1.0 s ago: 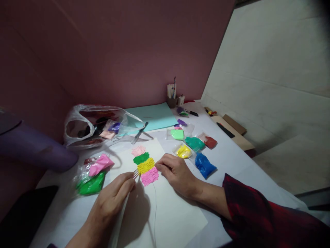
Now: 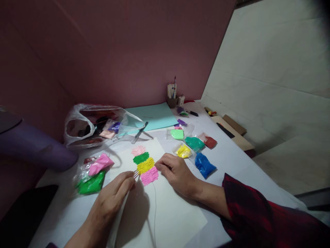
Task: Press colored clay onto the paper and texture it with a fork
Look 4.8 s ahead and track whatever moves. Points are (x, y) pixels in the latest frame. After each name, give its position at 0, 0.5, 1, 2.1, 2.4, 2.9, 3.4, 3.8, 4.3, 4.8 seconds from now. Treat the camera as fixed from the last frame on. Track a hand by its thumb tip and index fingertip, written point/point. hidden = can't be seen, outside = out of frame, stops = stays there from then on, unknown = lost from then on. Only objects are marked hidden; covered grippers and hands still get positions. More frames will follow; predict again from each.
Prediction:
metal fork: (128, 192) (125, 193) (118, 192) (123, 192) (126, 194) (128, 194) (127, 194) (124, 194) (118, 192) (123, 193)
left hand: (125, 185)/(137, 185) (124, 185)/(135, 186) (121, 182)/(131, 182) (125, 180)/(135, 178) (125, 181)/(136, 179) (129, 182)/(137, 182) (127, 183)/(136, 184) (123, 182)/(134, 182) (121, 179)/(131, 179) (122, 182)/(134, 183)

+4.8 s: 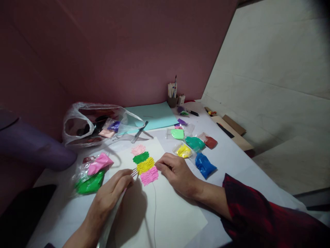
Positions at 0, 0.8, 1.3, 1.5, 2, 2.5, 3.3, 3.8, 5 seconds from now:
metal fork: (123, 194) (126, 195) (118, 192) (119, 192) (121, 196) (140, 202) (181, 193) (187, 170) (173, 157)
left hand: (122, 182)/(134, 183) (124, 184)/(136, 183) (119, 182)/(129, 181) (118, 184)/(128, 183) (124, 191)/(131, 190) (132, 193)/(138, 189) (150, 214)/(164, 195) (135, 184)/(140, 195) (155, 182)/(155, 184)
right hand: (158, 164)/(158, 171) (158, 164)/(158, 171) (159, 164)/(159, 171) (161, 158)/(158, 165) (168, 154)/(163, 155) (153, 195)/(149, 186) (168, 208)/(151, 177) (168, 152)/(163, 146) (155, 190)/(155, 179)

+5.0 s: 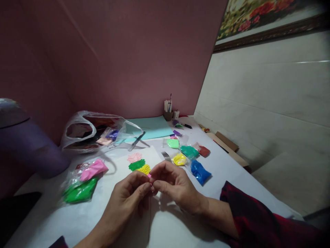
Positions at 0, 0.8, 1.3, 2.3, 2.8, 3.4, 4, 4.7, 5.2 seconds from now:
left hand: (151, 182)/(151, 187) (147, 193)/(149, 190) (154, 184)/(149, 192) (154, 184)/(151, 194) (154, 184)/(150, 195) (155, 188)/(149, 198) (153, 183)/(151, 190) stops
right hand: (152, 186)/(152, 178) (148, 189)/(152, 182) (150, 189)/(153, 181) (149, 188)/(152, 178) (152, 186)/(154, 182) (147, 192)/(152, 183) (152, 179)/(151, 179) (155, 182)/(149, 185) (157, 184)/(148, 185)

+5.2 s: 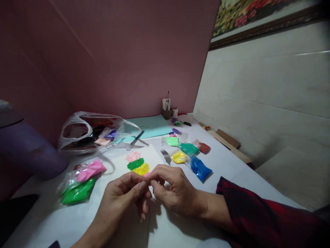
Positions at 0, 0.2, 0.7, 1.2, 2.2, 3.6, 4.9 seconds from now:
left hand: (149, 182)/(149, 189) (150, 182)/(149, 191) (148, 182)/(149, 189) (151, 179)/(148, 187) (151, 185)/(150, 190) (148, 181)/(152, 187) (140, 170)/(139, 179)
right hand: (155, 182)/(146, 183) (153, 182)/(147, 186) (154, 183)/(147, 187) (156, 173)/(150, 177) (153, 182)/(148, 187) (155, 180)/(149, 183) (158, 159)/(155, 166)

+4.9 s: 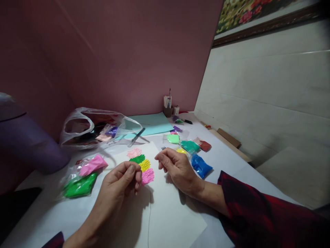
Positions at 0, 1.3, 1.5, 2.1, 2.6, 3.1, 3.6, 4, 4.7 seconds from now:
left hand: (142, 165)/(140, 174) (146, 185)/(153, 186) (146, 183)/(152, 188) (151, 178)/(150, 187) (152, 176)/(150, 183) (154, 182)/(152, 192) (133, 164)/(135, 180) (135, 164)/(132, 173) (134, 162)/(135, 168)
right hand: (160, 155)/(157, 162) (151, 184)/(149, 177) (150, 186)/(149, 179) (150, 180)/(153, 174) (150, 174)/(151, 171) (148, 184)/(155, 176) (160, 153)/(160, 153) (163, 147)/(162, 151) (163, 146)/(165, 147)

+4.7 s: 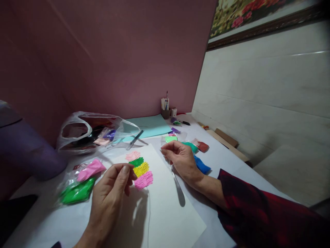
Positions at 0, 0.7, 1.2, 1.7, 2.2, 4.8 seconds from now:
pink clay packet: (91, 170) (91, 170) (91, 170) (92, 167) (91, 152) (93, 157)
left hand: (132, 166)/(133, 171) (138, 174)/(133, 185) (134, 169)/(133, 180) (97, 163)/(97, 155) (98, 149)/(99, 147) unknown
right hand: (161, 148)/(163, 149) (163, 147)/(164, 147) (160, 151)/(162, 151) (163, 147)/(162, 152) (164, 150)/(163, 155) (178, 140)/(174, 139)

